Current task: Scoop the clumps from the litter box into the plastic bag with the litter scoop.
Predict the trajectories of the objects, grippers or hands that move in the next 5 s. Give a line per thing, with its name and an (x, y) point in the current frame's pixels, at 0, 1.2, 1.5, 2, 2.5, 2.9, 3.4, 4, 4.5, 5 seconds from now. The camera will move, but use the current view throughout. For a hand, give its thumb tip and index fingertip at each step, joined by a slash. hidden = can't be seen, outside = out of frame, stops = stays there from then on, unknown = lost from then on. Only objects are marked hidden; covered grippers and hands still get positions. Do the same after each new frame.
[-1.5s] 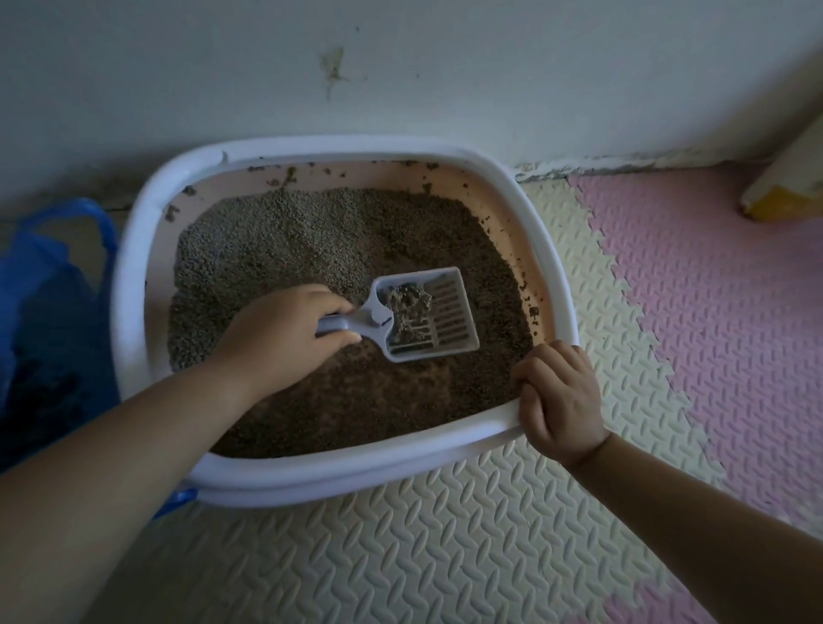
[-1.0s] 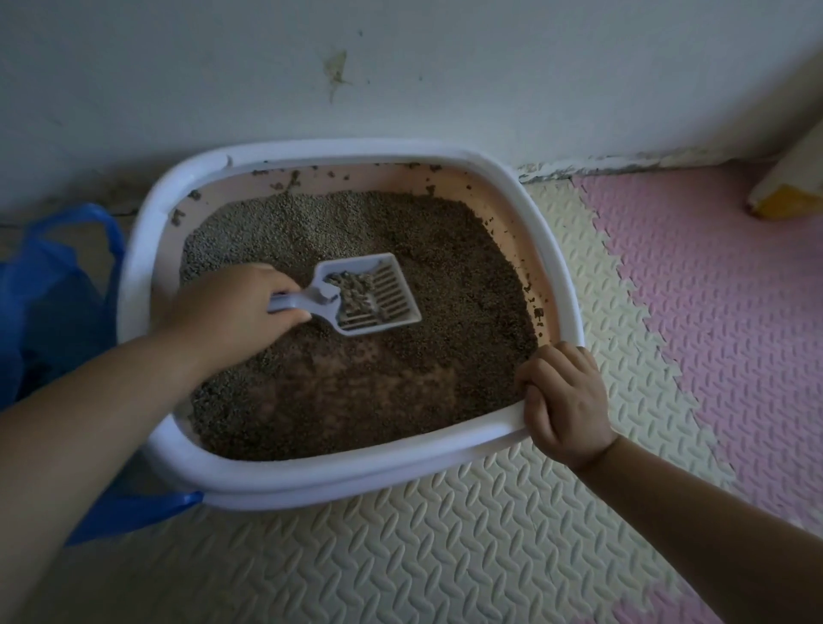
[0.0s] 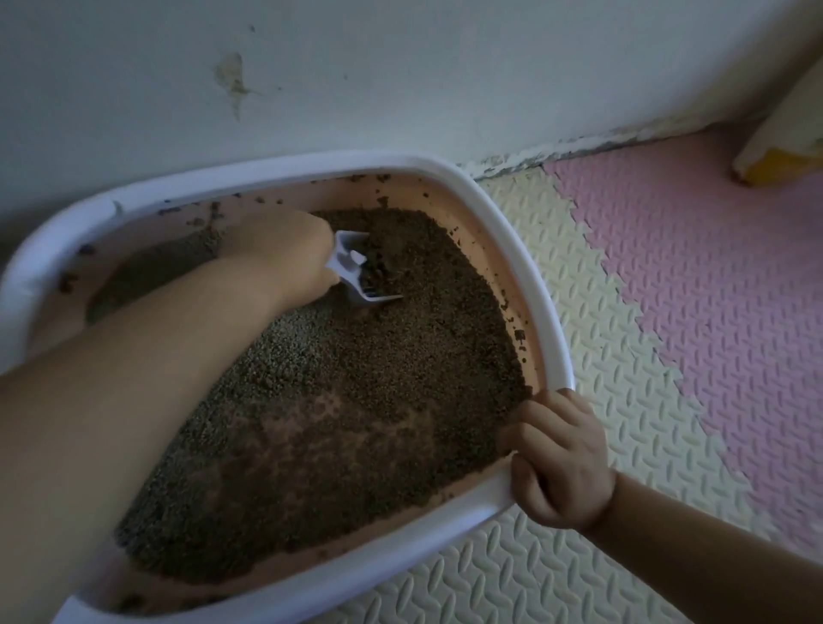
pale lavender litter scoop: (358, 268) (338, 309) (325, 333) (316, 327) (315, 362) (358, 355) (439, 318) (381, 319) (274, 364) (259, 377)
left hand: (333, 266)/(307, 274) (290, 351)/(275, 314) (268, 374)/(254, 323) (256, 375)/(246, 328) (257, 389)/(251, 344) (325, 354)/(292, 372) (414, 321)/(401, 335) (337, 344)/(329, 317) (217, 405)/(205, 356) (199, 421)/(187, 365)

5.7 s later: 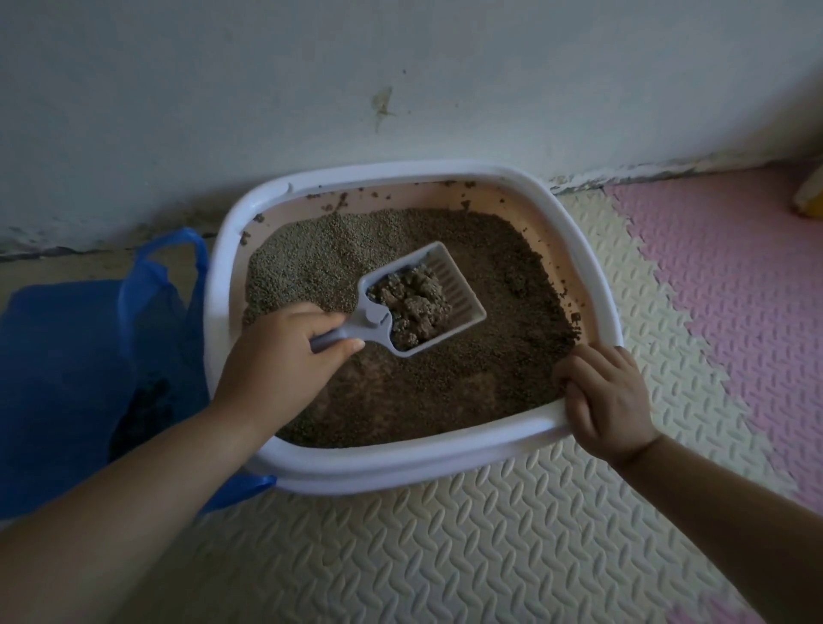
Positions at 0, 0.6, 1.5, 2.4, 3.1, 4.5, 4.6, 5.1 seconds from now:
pale lavender litter scoop: (397, 308) (399, 314) (433, 321) (426, 298) (425, 291) (330, 332) (305, 336) (241, 341)
left hand: (360, 334)/(347, 302) (365, 342)/(352, 309) (425, 369)/(417, 353) (459, 342)/(460, 331) (449, 346)/(456, 335) (108, 401)/(178, 375) (85, 392)/(159, 382) (97, 362)/(141, 339)
right hand: (571, 374)/(560, 379) (570, 373)/(560, 377) (568, 372)/(560, 376) (460, 421)/(475, 386) (479, 372)/(490, 358) (414, 393)/(409, 375) (392, 395)/(390, 377) (338, 383)/(332, 366)

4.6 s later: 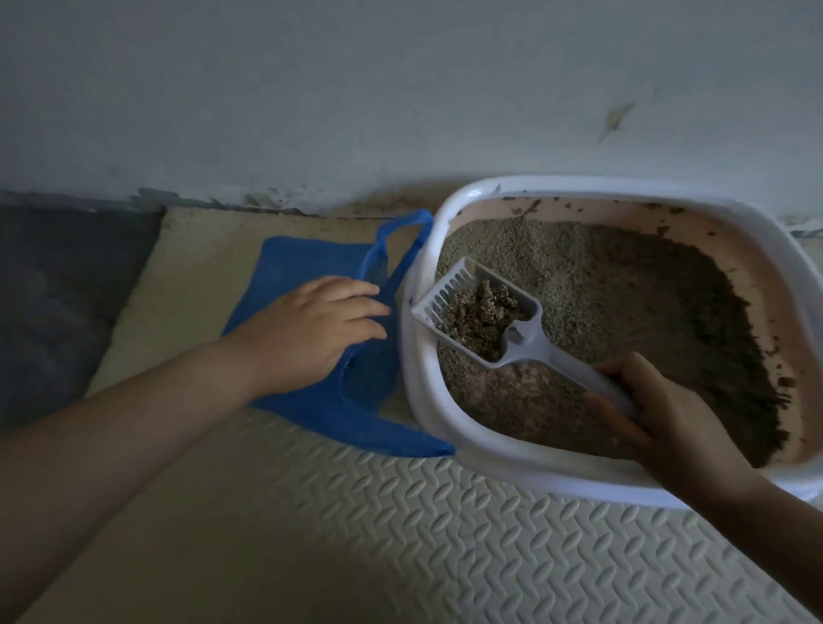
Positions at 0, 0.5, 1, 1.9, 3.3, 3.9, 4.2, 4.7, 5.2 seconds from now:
pale lavender litter scoop: (507, 329) (454, 319) (427, 321) (334, 298) (556, 316) (569, 309) (570, 303) (640, 372) (701, 386)
blue plastic bag: (328, 373) (328, 373) (293, 348) (267, 353) (480, 303) stops
left hand: (339, 330)/(375, 336) (331, 307)/(363, 297) (311, 266)/(320, 277) (278, 258)/(296, 267) (529, 354)/(529, 355) (602, 340)/(569, 371) (565, 338)/(537, 352) (616, 363)/(598, 359) (674, 376)/(665, 371)
right hand: (583, 407)/(587, 389) (535, 380)/(538, 364) (511, 369)/(514, 353) (376, 311)/(369, 296) (610, 376)/(585, 374) (582, 367)/(569, 383) (612, 396)/(605, 414) (788, 470)/(755, 453) (790, 468)/(755, 454)

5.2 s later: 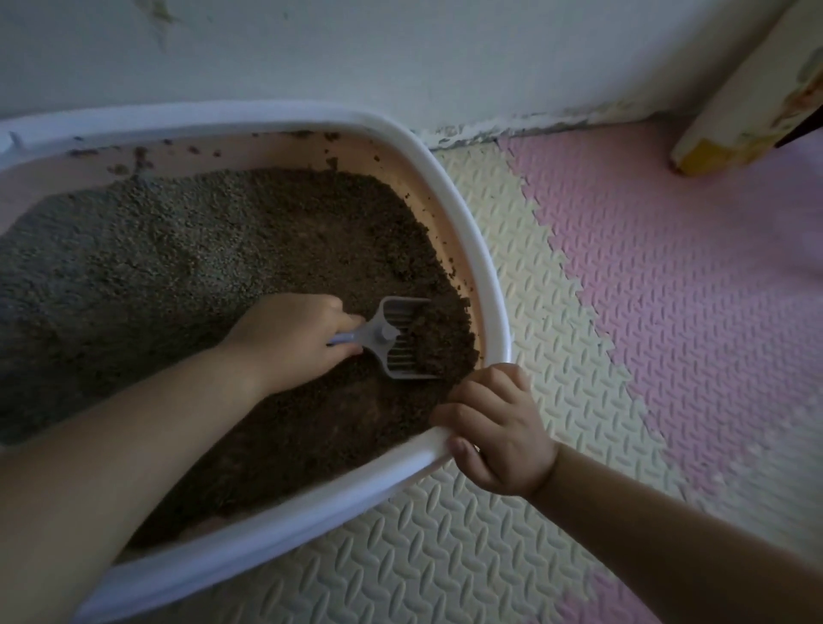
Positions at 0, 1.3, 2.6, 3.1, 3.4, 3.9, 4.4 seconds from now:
pale lavender litter scoop: (396, 337) (228, 327) (358, 257) (269, 327) (242, 325) (363, 307) (391, 315)
left hand: (366, 338)/(364, 332) (154, 365)/(159, 310) (314, 280)/(310, 259) (194, 350)/(202, 301) (172, 351)/(183, 304) (331, 301)/(321, 298) (357, 329)/(360, 309)

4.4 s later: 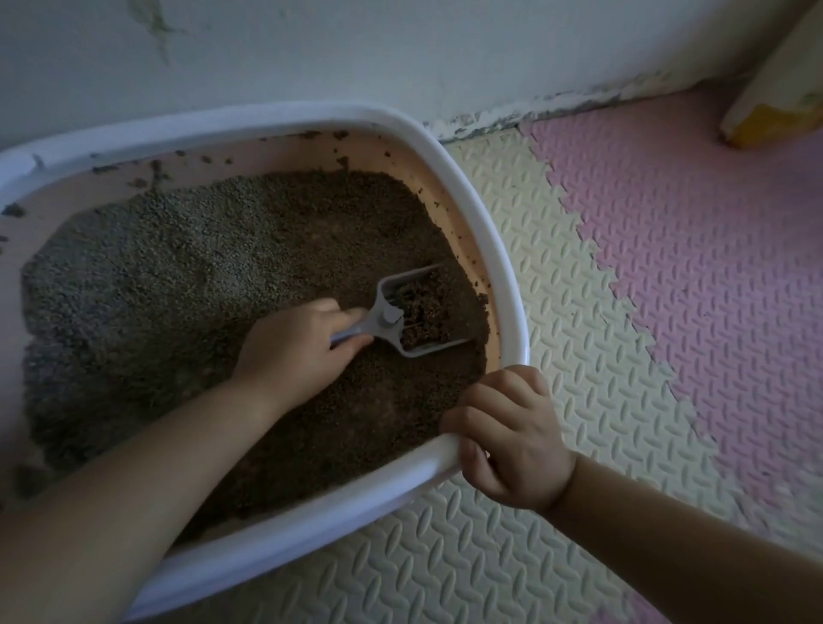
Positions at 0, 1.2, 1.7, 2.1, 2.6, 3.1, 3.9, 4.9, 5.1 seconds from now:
pale lavender litter scoop: (404, 315) (247, 345) (378, 274) (375, 275) (298, 339) (301, 387) (401, 355) (226, 361) (216, 345)
left hand: (369, 332)/(372, 311) (186, 367)/(191, 324) (351, 264)/(338, 259) (333, 290)/(322, 260) (228, 366)/(245, 323) (252, 387)/(275, 356) (374, 355)/(373, 347) (147, 403)/(159, 341) (138, 395)/(140, 337)

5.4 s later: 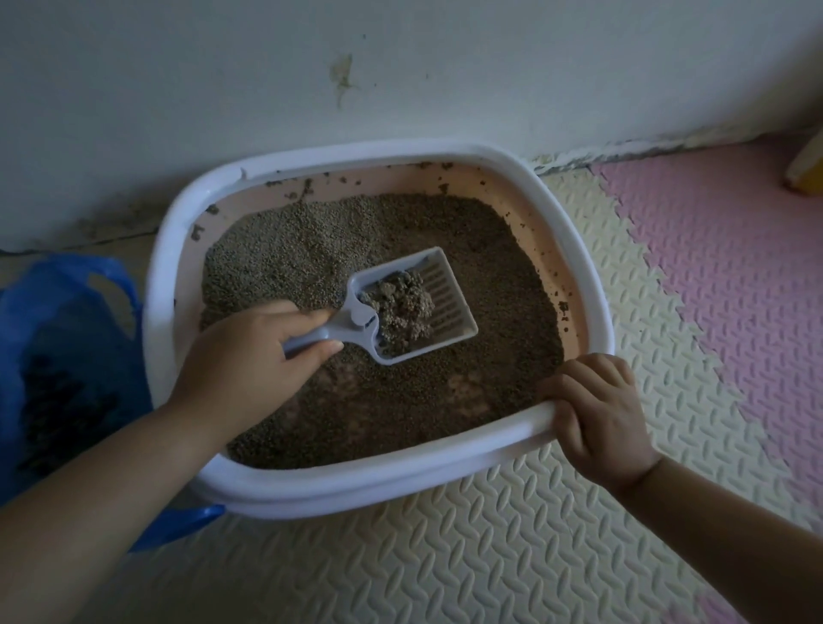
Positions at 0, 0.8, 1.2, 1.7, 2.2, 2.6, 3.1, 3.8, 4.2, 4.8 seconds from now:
pale lavender litter scoop: (385, 315) (344, 302) (420, 255) (461, 249) (395, 251) (375, 291) (371, 294) (365, 290) (358, 300) (370, 303)
left hand: (343, 336)/(327, 301) (316, 314)/(308, 301) (393, 252)/(376, 266) (444, 254)/(430, 242) (362, 281)/(346, 257) (332, 317)/(320, 281) (335, 326)/(323, 290) (331, 324)/(330, 309) (336, 340)/(351, 342) (422, 354)/(414, 343)
right hand: (561, 381)/(543, 388) (563, 381)/(543, 388) (558, 384)/(542, 386) (561, 387)/(540, 390) (560, 382)/(540, 388) (564, 383)/(543, 389) (563, 383)/(544, 390) (561, 382)/(541, 390) (562, 386)/(543, 389) (479, 396)/(493, 378)

